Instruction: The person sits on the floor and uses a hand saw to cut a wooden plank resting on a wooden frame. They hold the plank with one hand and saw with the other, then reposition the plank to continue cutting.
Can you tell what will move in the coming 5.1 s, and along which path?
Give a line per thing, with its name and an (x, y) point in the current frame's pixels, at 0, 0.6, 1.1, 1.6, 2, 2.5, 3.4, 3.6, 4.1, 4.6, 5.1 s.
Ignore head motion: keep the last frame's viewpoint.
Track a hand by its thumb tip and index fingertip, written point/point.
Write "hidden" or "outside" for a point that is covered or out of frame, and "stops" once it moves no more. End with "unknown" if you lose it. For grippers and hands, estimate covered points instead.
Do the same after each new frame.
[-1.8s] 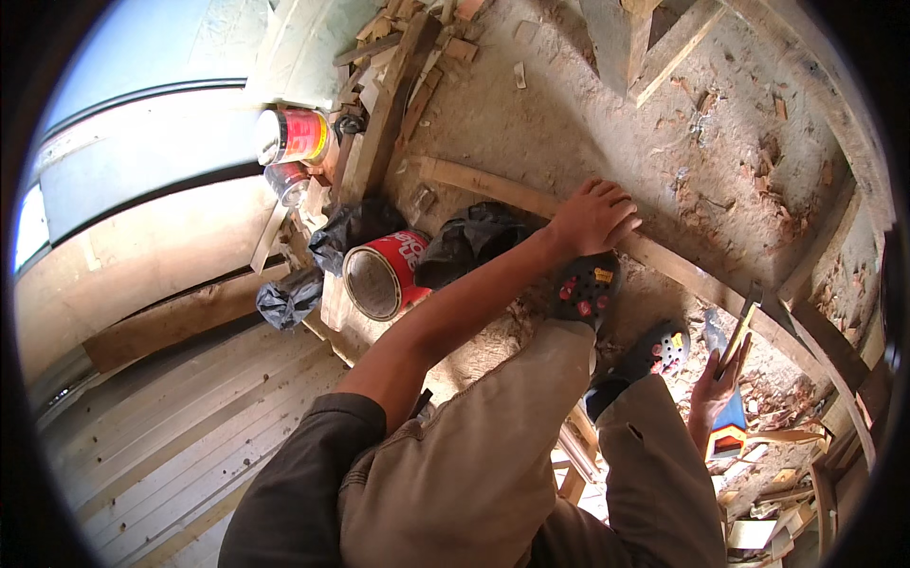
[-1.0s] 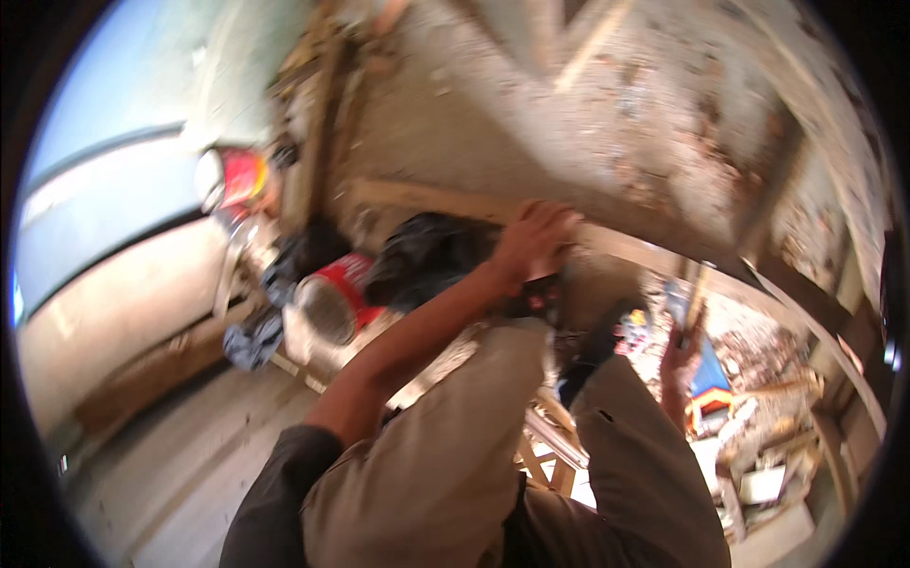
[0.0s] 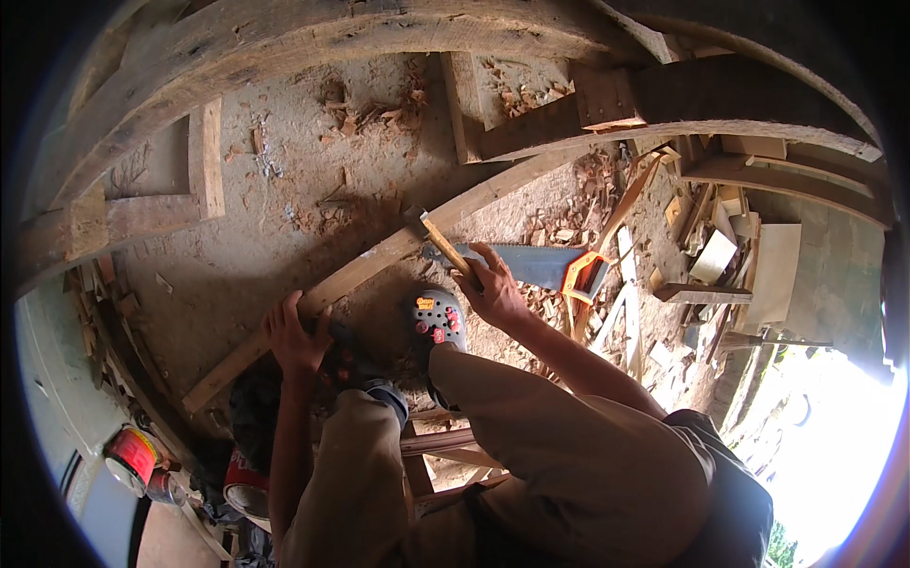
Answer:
long wooden plank: (373, 261) (322, 252) (328, 250) (324, 249) (324, 249) (324, 249) (324, 249) (324, 249) (324, 249) (324, 249) (310, 223)
hammer with wooden handle: (448, 248) (429, 286) (436, 285) (384, 307) (315, 333) stops
hand saw with orange handle: (537, 266) (537, 266) (537, 266) (537, 266) (537, 266) (537, 266) (662, 349) (755, 400) (797, 371) (744, 321) (698, 322)
left hand: (325, 311)/(298, 293) (239, 316)/(221, 297) (249, 309)/(224, 288) (294, 341)/(282, 329) (280, 379)/(275, 370) (233, 463)/(223, 455) outside outside (542, 286)/(514, 216) (416, 193)/(394, 147) (355, 217)/(325, 173)
right hand: (460, 277)/(467, 259) (457, 319)/(459, 300) (458, 318)/(462, 306) (423, 318)/(423, 299) (392, 293)/(389, 278) (560, 283)/(570, 263) (663, 337)/(659, 340) (749, 398)/(743, 397) (789, 362)/(778, 368) (725, 342)/(718, 343) (686, 359)/(691, 349)

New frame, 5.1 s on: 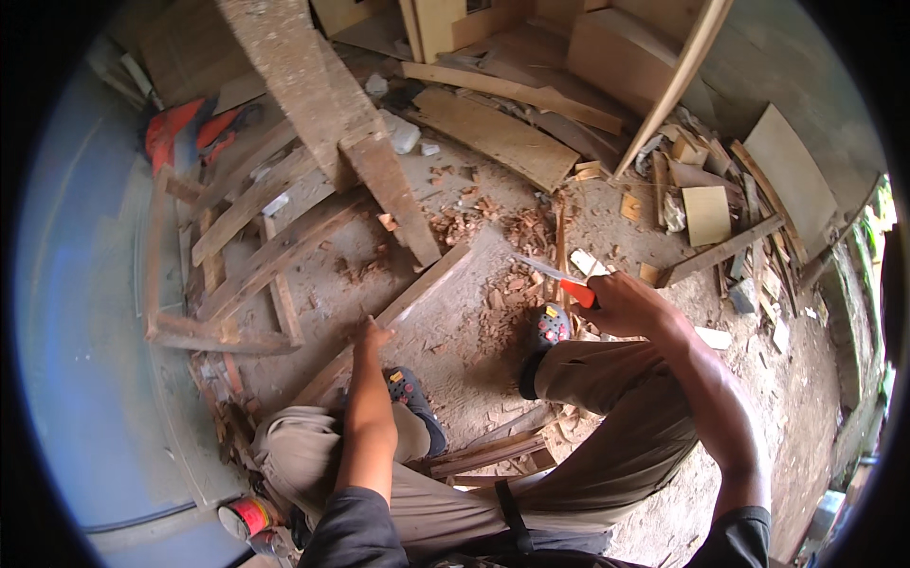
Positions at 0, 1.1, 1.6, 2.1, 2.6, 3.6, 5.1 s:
long wooden plank: (364, 341) (364, 364) (205, 348) (275, 290) (259, 294) (256, 303) (262, 296)
hand saw with orange handle: (557, 277) (600, 181) (633, 200) (557, 252) (383, 349) (374, 338) (417, 332)
left hand: (392, 332)/(369, 312) (377, 373)/(362, 346) (233, 395)/(200, 384) (295, 266)/(271, 249) (272, 285)/(249, 273) (273, 299)/(248, 284) (283, 302)/(259, 286)
right hand: (574, 311)/(597, 303) (638, 181)/(642, 213) (732, 308)/(696, 343) (586, 451)/(602, 409) (491, 451)/(505, 425) (406, 364)/(413, 345) (400, 396)/(409, 388)

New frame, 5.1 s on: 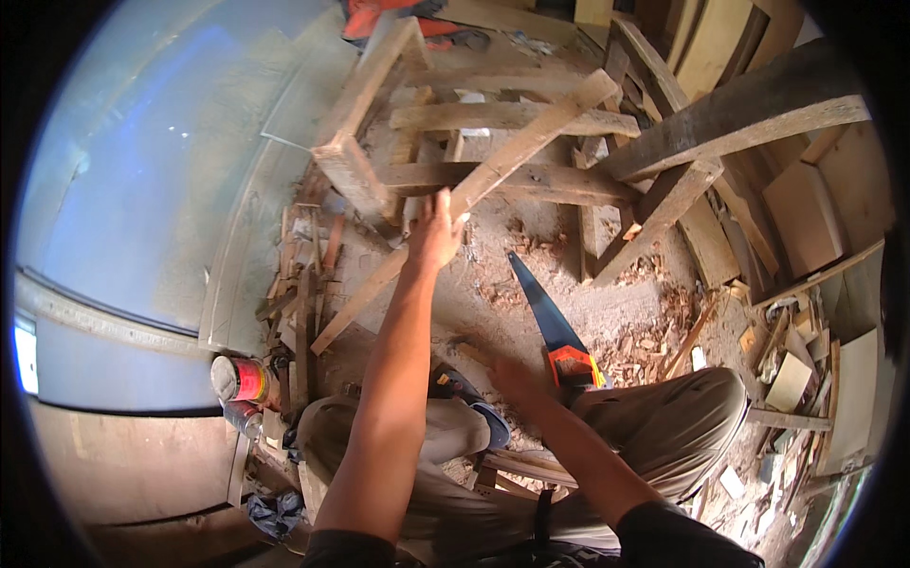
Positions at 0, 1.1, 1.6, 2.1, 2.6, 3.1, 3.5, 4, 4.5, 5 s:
long wooden plank: (452, 203) (289, 223) (306, 213) (315, 205) (338, 215) (314, 224) (327, 223) (349, 223) (349, 218) (333, 215)
hammer with wooden handle: (475, 355) (580, 187) (562, 191) (561, 174) (547, 180) (537, 169) (550, 185) (557, 187) (563, 190) (560, 181)
left hand: (461, 221)/(447, 190) (309, 256)/(269, 238) (324, 253)/(279, 232) (330, 251)/(287, 227) (352, 262)/(304, 234) (325, 264)/(279, 241) (340, 262)/(294, 238) (361, 261)/(318, 234) (361, 257)/(314, 229) (343, 263)/(297, 236)
right hand: (487, 371)/(497, 368) (571, 214)/(564, 229) (563, 213)/(569, 232) (567, 206)/(579, 211) (558, 225)/(575, 231) (552, 213)/(566, 219) (562, 222)/(581, 221) (568, 217)/(586, 227) (575, 214)/(583, 229) (565, 202)/(580, 214)

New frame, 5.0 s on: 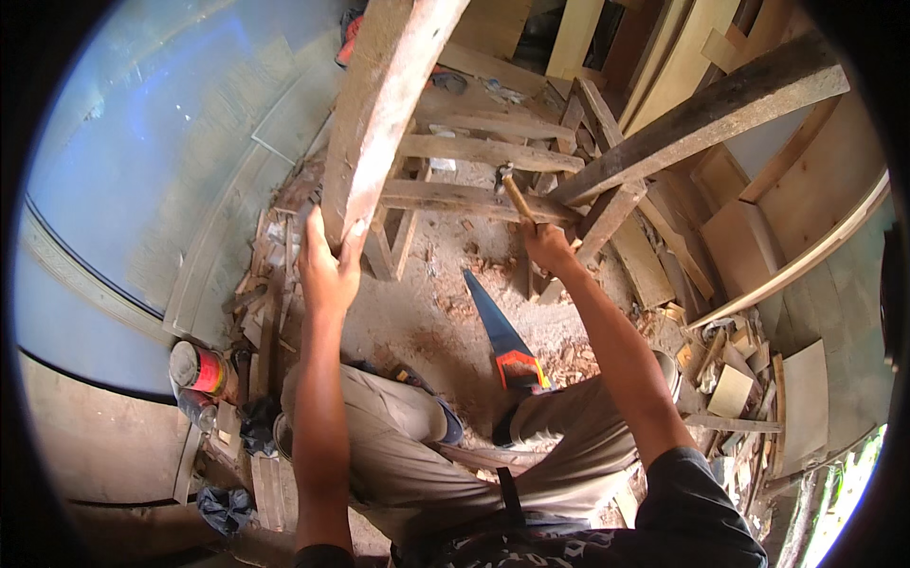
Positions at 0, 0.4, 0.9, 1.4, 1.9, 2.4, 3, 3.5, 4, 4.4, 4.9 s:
long wooden plank: (353, 192) (369, 188) (359, 197) (352, 202) (378, 195) (474, 220) (472, 217) (478, 222) (483, 233) (487, 219) (492, 208)
hammer with wooden handle: (518, 200) (536, 201) (521, 188) (519, 176) (519, 299) (537, 329) (560, 354) stops
hand saw with orange handle: (500, 332) (500, 332) (500, 332) (500, 332) (500, 332) (500, 332) (500, 332) (500, 332) (496, 323) (514, 313) (573, 339)
left hand: (354, 229)/(318, 204) (372, 228)/(335, 202) (363, 236)/(329, 209) (357, 238)/(321, 211) (384, 228)/(353, 199) (483, 227)/(473, 198) (487, 224)/(468, 198) (492, 231)/(470, 206) (499, 240)/(476, 215) (495, 230)/(479, 204) (492, 229)/(473, 202)
right hand: (520, 217)/(531, 230) (536, 221)/(543, 236) (519, 223)/(526, 234) (522, 213)/(530, 217) (520, 319)/(524, 327) (543, 341)/(551, 354) (555, 368)/(568, 373) (501, 390)/(505, 379) (494, 378)/(505, 372) (521, 336)/(531, 346) (579, 376)/(576, 368)

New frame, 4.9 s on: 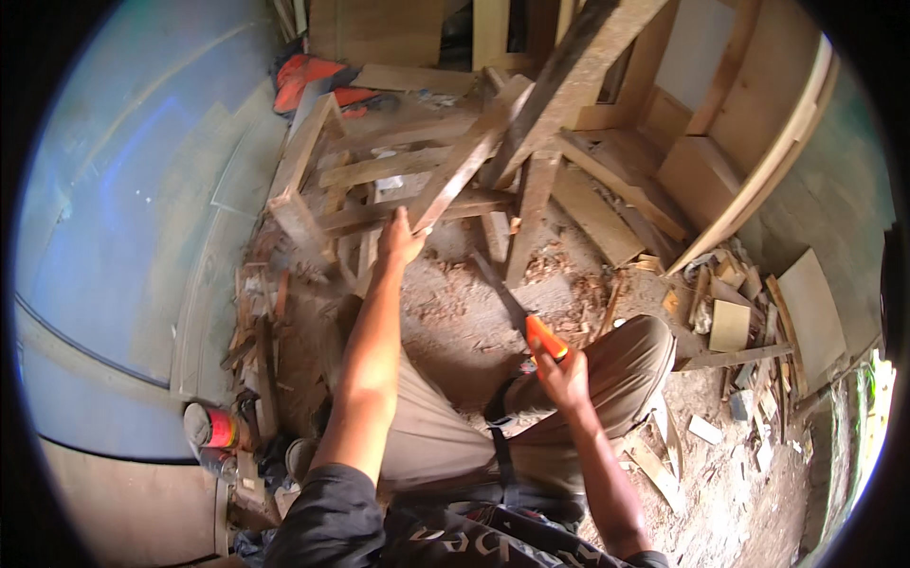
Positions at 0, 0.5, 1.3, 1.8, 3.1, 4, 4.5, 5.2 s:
long wooden plank: (422, 212) (415, 209) (374, 251) (379, 267) (385, 252) (390, 251) (390, 255) (395, 249)
hand saw with orange handle: (518, 311) (517, 346) (518, 292) (500, 278) (508, 248) (468, 198) (483, 219) (461, 194)
left hand: (427, 230)/(404, 211) (418, 233)/(394, 209) (389, 268)/(356, 242) (384, 287)/(360, 268) (449, 202)/(424, 201) stops
right hand: (537, 345)/(535, 338) (535, 420)/(538, 438) (549, 375)/(551, 392) (537, 349)/(543, 360) (552, 308)/(562, 308) (508, 240)/(518, 244) (531, 268)/(546, 276) (490, 228)/(503, 235)

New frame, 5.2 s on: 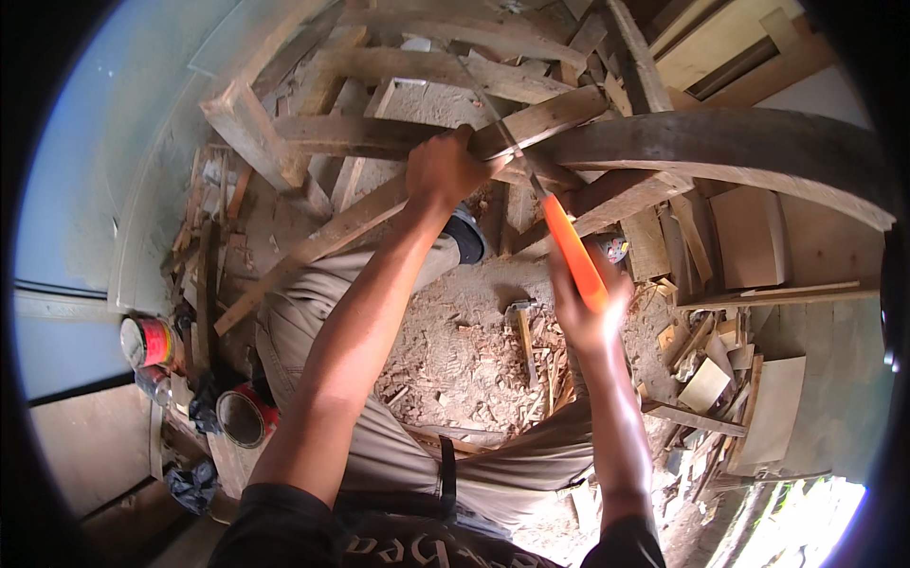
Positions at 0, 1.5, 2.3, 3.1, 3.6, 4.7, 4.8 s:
hand saw with orange handle: (530, 175) (560, 251) (547, 212) (529, 177) (521, 149) (523, 144) (537, 196)
right hand: (552, 250)/(563, 265) (588, 339)/(590, 332) (559, 291)/(570, 287) (548, 254)/(560, 252) (546, 229)/(560, 245) (547, 218)/(564, 237) (564, 272)/(570, 279)

